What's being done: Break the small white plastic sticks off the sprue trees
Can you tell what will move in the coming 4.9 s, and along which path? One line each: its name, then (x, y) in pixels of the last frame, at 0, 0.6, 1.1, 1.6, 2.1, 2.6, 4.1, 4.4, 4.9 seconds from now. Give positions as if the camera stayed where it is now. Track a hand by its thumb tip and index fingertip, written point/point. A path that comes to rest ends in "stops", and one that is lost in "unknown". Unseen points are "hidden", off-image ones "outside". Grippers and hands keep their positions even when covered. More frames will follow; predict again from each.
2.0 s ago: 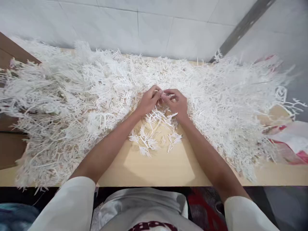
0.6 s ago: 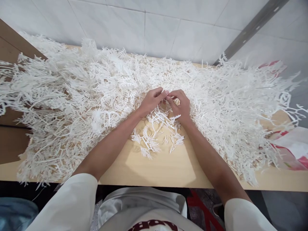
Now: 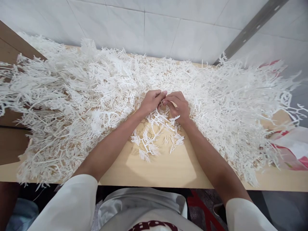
left hand: (170, 90)/(163, 102) (168, 89)/(161, 97) (169, 90)/(162, 100) (172, 93)/(165, 102) (165, 86)/(158, 96) (174, 99)/(167, 100) (164, 91)/(162, 94) (168, 96)/(168, 96) (163, 90)/(162, 96)
right hand: (165, 101)/(163, 103) (169, 94)/(169, 96) (169, 96)/(169, 101) (167, 99)/(171, 105) (162, 106)/(168, 112) (171, 92)/(168, 93) (168, 97)/(171, 106) (176, 91)/(173, 90) (163, 105)/(162, 106)

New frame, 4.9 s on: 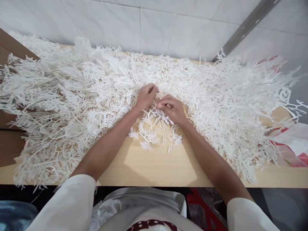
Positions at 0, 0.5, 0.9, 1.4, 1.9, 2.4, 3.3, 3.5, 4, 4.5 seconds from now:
branched white plastic sprue tree: (154, 122) (157, 119) (156, 114) (159, 105) (163, 100) (172, 91) (174, 89) (181, 88) (182, 87) (201, 84)
left hand: (160, 89)/(159, 95) (162, 84)/(160, 82) (159, 82)/(158, 81) (142, 78)/(144, 76) (154, 82)/(144, 81) (169, 95)/(165, 90) (166, 90)/(166, 90) (174, 107)/(172, 100) (156, 82)/(160, 83) (169, 95)/(162, 96)
right hand: (160, 104)/(159, 105) (173, 91)/(168, 91) (170, 92)/(164, 95) (177, 93)/(178, 92) (178, 88)/(183, 79) (186, 82)/(184, 80) (189, 76)/(187, 75) (201, 73)/(197, 76) (194, 74)/(196, 73) (205, 71)/(208, 74)

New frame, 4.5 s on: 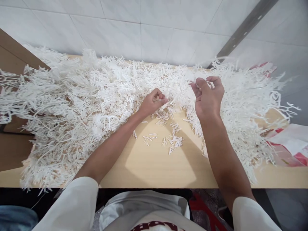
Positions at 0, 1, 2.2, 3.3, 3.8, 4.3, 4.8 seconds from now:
branched white plastic sprue tree: (197, 89) (199, 106) hidden hidden hidden hidden hidden
bunch of small white plastic sticks: (161, 98) (156, 90) (155, 93) (155, 93) (158, 94) (157, 95) (155, 92)
left hand: (168, 99)/(163, 100) (160, 89)/(156, 92) (159, 88)/(157, 92) (164, 94)/(158, 87) (167, 97)/(162, 90) (164, 99)/(159, 91) (163, 94)/(157, 89)
right hand: (201, 78)/(203, 80) (194, 94)/(200, 99) (165, 99)/(167, 101) (163, 101)/(167, 106) (165, 99)/(167, 102) (162, 105)/(165, 108) (167, 99)/(170, 108)

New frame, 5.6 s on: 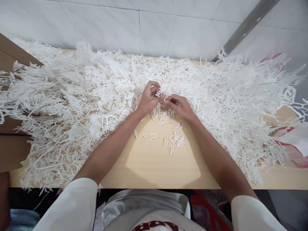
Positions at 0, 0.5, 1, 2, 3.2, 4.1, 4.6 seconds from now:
left hand: (168, 95)/(160, 87) (166, 92)/(162, 90) (170, 96)/(165, 96) (171, 95)/(163, 100) (167, 95)/(165, 96) (166, 91)/(164, 93) (167, 95)/(167, 98)
right hand: (164, 102)/(165, 104) (166, 99)/(168, 103) (168, 96)/(169, 96) (166, 99)/(170, 104) (167, 98)/(170, 101) (169, 96)/(171, 99) (170, 94)/(167, 97)

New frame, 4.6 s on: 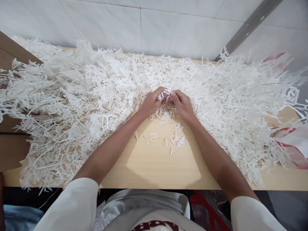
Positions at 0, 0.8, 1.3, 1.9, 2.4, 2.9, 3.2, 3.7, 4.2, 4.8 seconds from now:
bunch of small white plastic sticks: (163, 96) (156, 93) (161, 97) (163, 95) (163, 94) (164, 98) (162, 95) (163, 96) stops
left hand: (168, 94)/(168, 98) (163, 87)/(162, 91) (170, 95)/(167, 103) (171, 95)/(164, 95) (170, 93)/(167, 94) (160, 96)/(165, 95) (164, 94)/(164, 94) (165, 96)/(166, 95) (161, 99)/(168, 98) (166, 98)/(167, 97)
right hand: (171, 93)/(168, 97) (162, 104)/(167, 109) (172, 96)/(174, 88) (173, 93)/(173, 102) (170, 95)/(169, 94) (169, 101)/(176, 107) (171, 97)/(170, 93) (171, 94)/(171, 93) (170, 95)/(172, 104) (171, 97)/(175, 96)

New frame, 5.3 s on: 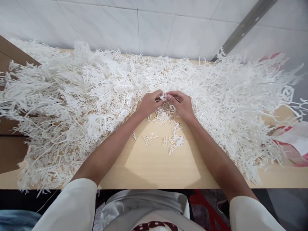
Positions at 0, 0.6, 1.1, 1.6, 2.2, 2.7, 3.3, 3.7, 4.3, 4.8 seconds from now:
left hand: (165, 99)/(162, 100) (163, 97)/(164, 96) (164, 96)/(163, 98) (165, 96)/(165, 90) (168, 98)/(164, 96) (165, 96)/(163, 97) (165, 95)/(164, 97) (166, 99)/(165, 101) stops

